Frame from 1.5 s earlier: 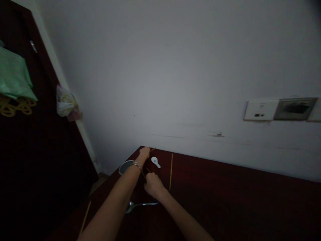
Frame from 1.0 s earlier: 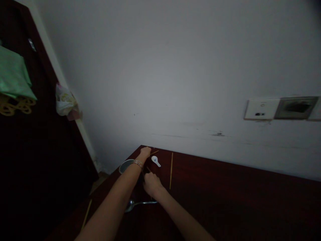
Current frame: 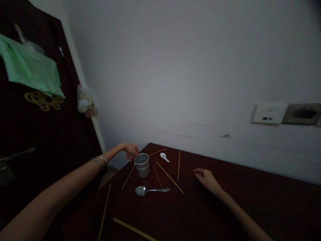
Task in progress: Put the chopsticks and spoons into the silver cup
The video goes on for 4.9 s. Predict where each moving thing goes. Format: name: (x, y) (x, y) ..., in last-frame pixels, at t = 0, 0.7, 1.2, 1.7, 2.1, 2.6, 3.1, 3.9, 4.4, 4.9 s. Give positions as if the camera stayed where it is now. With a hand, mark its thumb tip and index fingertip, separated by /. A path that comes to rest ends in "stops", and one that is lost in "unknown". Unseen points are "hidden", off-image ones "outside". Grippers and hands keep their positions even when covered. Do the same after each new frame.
left hand: (138, 158)/(139, 159) (138, 159)/(138, 162) (138, 158)/(138, 161) (140, 153)/(137, 157) (147, 133)/(145, 129) (207, 166)/(207, 160) (235, 203)/(231, 195) (238, 209)/(235, 203) (238, 211)/(235, 205) (238, 212)/(234, 204)
right hand: (196, 173)/(193, 172) (198, 175)/(195, 174) (199, 175)/(195, 174) (199, 175)/(195, 174) (201, 176)/(196, 173) (271, 216)/(264, 200) outside/(312, 240) unknown

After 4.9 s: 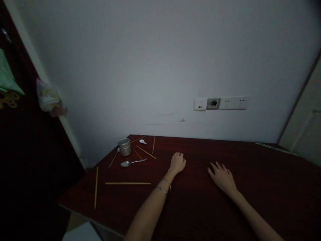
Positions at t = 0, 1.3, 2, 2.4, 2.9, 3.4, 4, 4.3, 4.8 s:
light bamboo chopstick: (96, 187) (96, 187) (96, 187) (101, 177) (107, 164) (169, 158) (196, 166) (196, 166) (193, 168)
light bamboo chopstick: (128, 183) (128, 183) (128, 183) (122, 186) (138, 162) (179, 156) (199, 165) (198, 165) (195, 169)
left hand: (184, 159)/(183, 157) (118, 152)/(119, 152) (104, 169)/(102, 171) unknown
right hand: (209, 170)/(211, 164) (141, 177)/(136, 176) (127, 188)/(125, 186) (129, 186)/(125, 187) (145, 166)/(142, 165) (178, 152)/(177, 150) (198, 159)/(196, 158) (197, 160)/(196, 158) (194, 162)/(193, 161)

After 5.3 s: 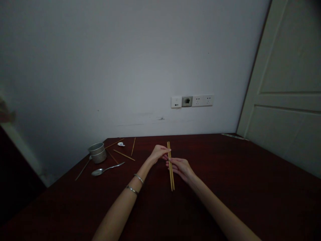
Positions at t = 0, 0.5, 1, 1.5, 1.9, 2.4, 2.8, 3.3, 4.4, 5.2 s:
light bamboo chopstick: (170, 166) (168, 167) (160, 173) (155, 177) (155, 178) (154, 182) (154, 178) stops
light bamboo chopstick: (172, 166) (170, 167) (162, 173) (157, 177) (157, 178) (156, 181) (156, 178) stops
left hand: (172, 150)/(170, 153) (169, 152)/(166, 154) (163, 158)/(162, 161) (157, 164)/(156, 165) (157, 164)/(156, 166) (157, 164)/(156, 166) (155, 158)/(153, 161) (121, 152)/(121, 156) (123, 154)/(120, 155) (122, 149)/(122, 153)
right hand: (169, 160)/(168, 160) (167, 161)/(167, 162) (166, 162)/(167, 165) (162, 175)/(160, 174) (157, 176)/(155, 176) (155, 173)/(154, 175) (155, 166)/(154, 168) (145, 147)/(145, 148) (132, 147)/(134, 146) (137, 144)/(138, 144)

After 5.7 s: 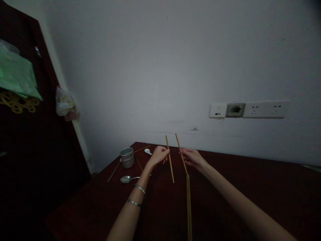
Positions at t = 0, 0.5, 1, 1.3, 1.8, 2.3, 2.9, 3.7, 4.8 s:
light bamboo chopstick: (170, 159) (198, 169) (201, 172) (203, 173) (203, 177) (204, 178) (207, 182) (206, 186) (202, 189)
light bamboo chopstick: (182, 155) (204, 171) (204, 176) (205, 177) (205, 180) (207, 181) (210, 184) (210, 190) (205, 194)
left hand: (170, 150)/(167, 157) (198, 157)/(195, 165) (202, 160)/(200, 168) (204, 162)/(202, 169) (205, 167)/(203, 172) (206, 168)/(204, 172) (209, 172)/(202, 174) (210, 179)/(206, 178) (205, 177)/(200, 178)
right hand: (181, 152)/(179, 151) (202, 164)/(201, 162) (202, 168)/(201, 167) (203, 168)/(201, 167) (203, 172)/(201, 173) (204, 172)/(205, 174) (206, 175)/(209, 175) (206, 181)/(210, 181) (195, 180)/(205, 177)

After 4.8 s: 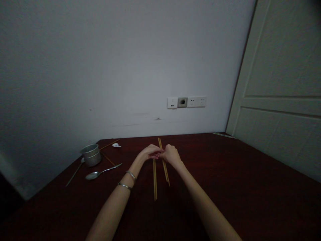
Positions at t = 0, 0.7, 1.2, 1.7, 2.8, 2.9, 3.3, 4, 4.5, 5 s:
light bamboo chopstick: (163, 161) (161, 176) (161, 177) (159, 176) stops
light bamboo chopstick: (165, 163) (164, 178) (163, 179) (161, 178) stops
left hand: (164, 151)/(161, 153) (150, 150)/(149, 155) (148, 154)/(148, 156) (148, 154)/(148, 157) (112, 154)/(111, 154) (109, 155)/(109, 154) (107, 158)/(109, 160) (108, 159)/(110, 161) (109, 159)/(110, 161) (108, 157)/(111, 158)
right hand: (157, 155)/(164, 152) (159, 172)/(161, 164) (160, 172)/(161, 165) (159, 171)/(159, 166) (139, 138)/(138, 138) (136, 137)/(135, 137) (119, 137)/(118, 137) (104, 150)/(105, 148) (104, 148)/(103, 149) unknown

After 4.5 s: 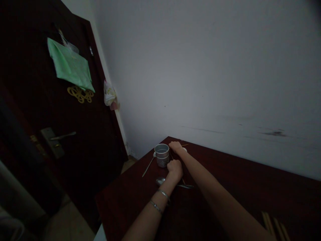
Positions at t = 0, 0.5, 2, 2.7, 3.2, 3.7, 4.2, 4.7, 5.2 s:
reddish-brown wooden chopstick: (178, 170) (178, 167) outside outside outside outside outside outside hidden
brown wooden chopstick: (178, 147) hidden outside outside outside outside outside outside outside
left hand: (177, 165)/(178, 166) (176, 163)/(178, 164) (296, 187)/(296, 196) outside outside outside outside outside outside

